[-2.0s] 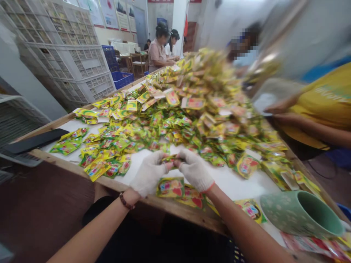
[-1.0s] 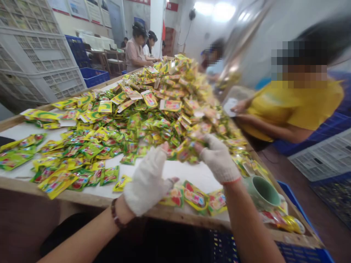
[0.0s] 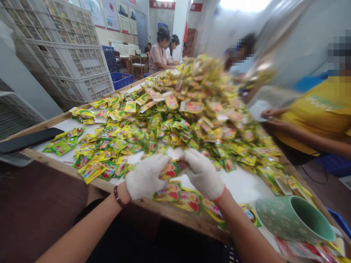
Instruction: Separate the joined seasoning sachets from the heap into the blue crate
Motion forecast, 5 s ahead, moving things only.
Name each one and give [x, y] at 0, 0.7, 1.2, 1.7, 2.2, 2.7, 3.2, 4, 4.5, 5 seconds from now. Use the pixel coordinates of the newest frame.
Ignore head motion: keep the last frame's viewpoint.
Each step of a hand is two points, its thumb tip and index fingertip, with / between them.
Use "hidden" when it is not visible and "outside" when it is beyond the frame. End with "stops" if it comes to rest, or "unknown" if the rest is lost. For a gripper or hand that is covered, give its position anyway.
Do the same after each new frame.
yellow-green printed pouch: [169, 171] [170, 158] [154, 170] [152, 177] [151, 182] [149, 185] [146, 190] [190, 184] stops
bunch of small seasoning sachets: hidden hidden hidden hidden hidden hidden hidden hidden [190, 159] [161, 161]
left hand: [165, 177]/[170, 164] [168, 166]/[167, 157] [153, 174]/[149, 156] [151, 171]/[148, 155] [147, 172]/[149, 171] [145, 173]/[148, 173] [143, 185]/[149, 179] [148, 175]/[147, 175] [151, 166]/[144, 165] [156, 159]/[150, 161]
right hand: [186, 163]/[179, 163] [178, 164]/[171, 156] [168, 167]/[166, 158] [162, 169]/[160, 164] [158, 169]/[155, 174] [157, 170]/[157, 177] [160, 181]/[155, 190] [187, 156]/[184, 154] [190, 162]/[190, 159] [166, 158]/[171, 161]

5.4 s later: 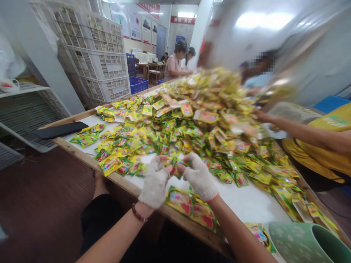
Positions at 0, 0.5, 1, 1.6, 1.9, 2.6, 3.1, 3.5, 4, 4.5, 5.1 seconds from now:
yellow-green printed pouch: hidden hidden hidden hidden hidden hidden [174, 176] [177, 174] [180, 176] [182, 171] [170, 173]
bunch of small seasoning sachets: [175, 164] [180, 175] [177, 163] [187, 161] [224, 153] [189, 175] [189, 174] [190, 176] [192, 174] hidden hidden
left hand: [174, 164]/[165, 158] [178, 168]/[176, 167] [178, 163]/[175, 156] [183, 163]/[179, 156] [183, 163]/[180, 163] unknown
right hand: [179, 164]/[184, 163] [186, 172]/[181, 171] [176, 171]/[178, 152] [190, 161]/[188, 161] [224, 153]/[220, 152] [189, 171]/[184, 165] [189, 171]/[186, 172] [190, 174]/[185, 173] [191, 172]/[188, 168] [191, 169]/[190, 174] [182, 173]/[177, 166]

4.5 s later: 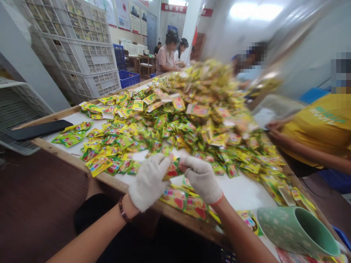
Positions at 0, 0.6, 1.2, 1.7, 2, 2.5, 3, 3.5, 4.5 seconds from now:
yellow-green printed pouch: [174, 167] [162, 170] [159, 177] [157, 182] [157, 184] [158, 187] [170, 186] stops
bunch of small seasoning sachets: hidden hidden hidden hidden hidden hidden [196, 157] [195, 164] [171, 167]
left hand: [165, 176]/[171, 158] [159, 170]/[159, 157] [156, 169]/[156, 168] [160, 168]/[160, 164] [160, 166]/[161, 170] [159, 176]/[161, 172] [176, 174]/[182, 171] [101, 162]/[98, 157] [169, 166]/[167, 161]
right hand: [183, 164]/[182, 169] [174, 169]/[169, 162] [168, 170]/[166, 164] unknown

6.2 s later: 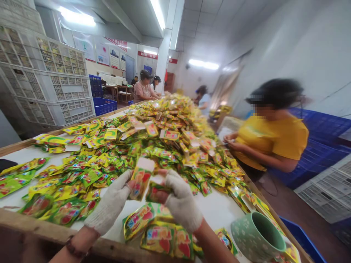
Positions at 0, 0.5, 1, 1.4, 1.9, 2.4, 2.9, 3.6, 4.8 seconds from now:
yellow-green printed pouch: hidden [140, 196] [141, 211] [144, 206] [139, 204] [137, 222] [142, 227] [143, 232] [156, 213]
bunch of small seasoning sachets: [158, 193] [158, 193] [155, 207] [155, 201] hidden hidden hidden hidden hidden
right hand: [153, 195]/[154, 192] [155, 189]/[156, 184] [153, 204]/[151, 206] [156, 200]/[153, 204] [147, 206]/[153, 213] [143, 209]/[145, 210] [149, 210]/[147, 217] [154, 224]/[151, 236] [153, 173]/[150, 168]

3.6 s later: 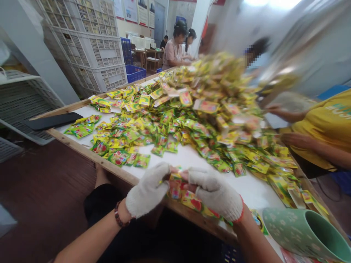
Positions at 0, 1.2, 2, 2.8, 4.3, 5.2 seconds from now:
yellow-green printed pouch: [175, 186] [186, 175] stops
bunch of small seasoning sachets: hidden hidden [184, 137] [186, 145] [187, 148] [202, 153]
left hand: [164, 180]/[174, 170] [145, 157]/[151, 151] [173, 141]/[171, 143] [184, 147]/[182, 140] [190, 146]/[183, 143] [175, 154]/[182, 138]
right hand: [187, 183]/[183, 191] [182, 141]/[179, 136] [188, 134]/[187, 136] [191, 146]/[189, 145] [186, 149]/[185, 149] [201, 149]/[200, 150]

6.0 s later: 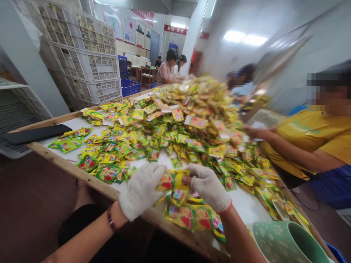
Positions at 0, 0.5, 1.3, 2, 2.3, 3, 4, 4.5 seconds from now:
yellow-green printed pouch: [166, 180] [169, 178] [154, 192] [155, 196] [156, 195] [162, 192] stops
bunch of small seasoning sachets: hidden hidden hidden hidden hidden [181, 154] [182, 168] [171, 177]
left hand: [162, 188]/[165, 172] [166, 183]/[166, 171] [153, 185]/[155, 180] [154, 188]/[156, 170] [155, 185]/[158, 183] [155, 165]/[156, 166] [149, 169]/[150, 164] [168, 172]/[165, 166]
right hand: [182, 178]/[180, 177] [172, 183]/[177, 188] [165, 186]/[159, 179] [165, 184]/[161, 190] [166, 190]/[163, 195] [186, 155]/[184, 157] [185, 165]/[183, 164] [176, 178]/[175, 177]

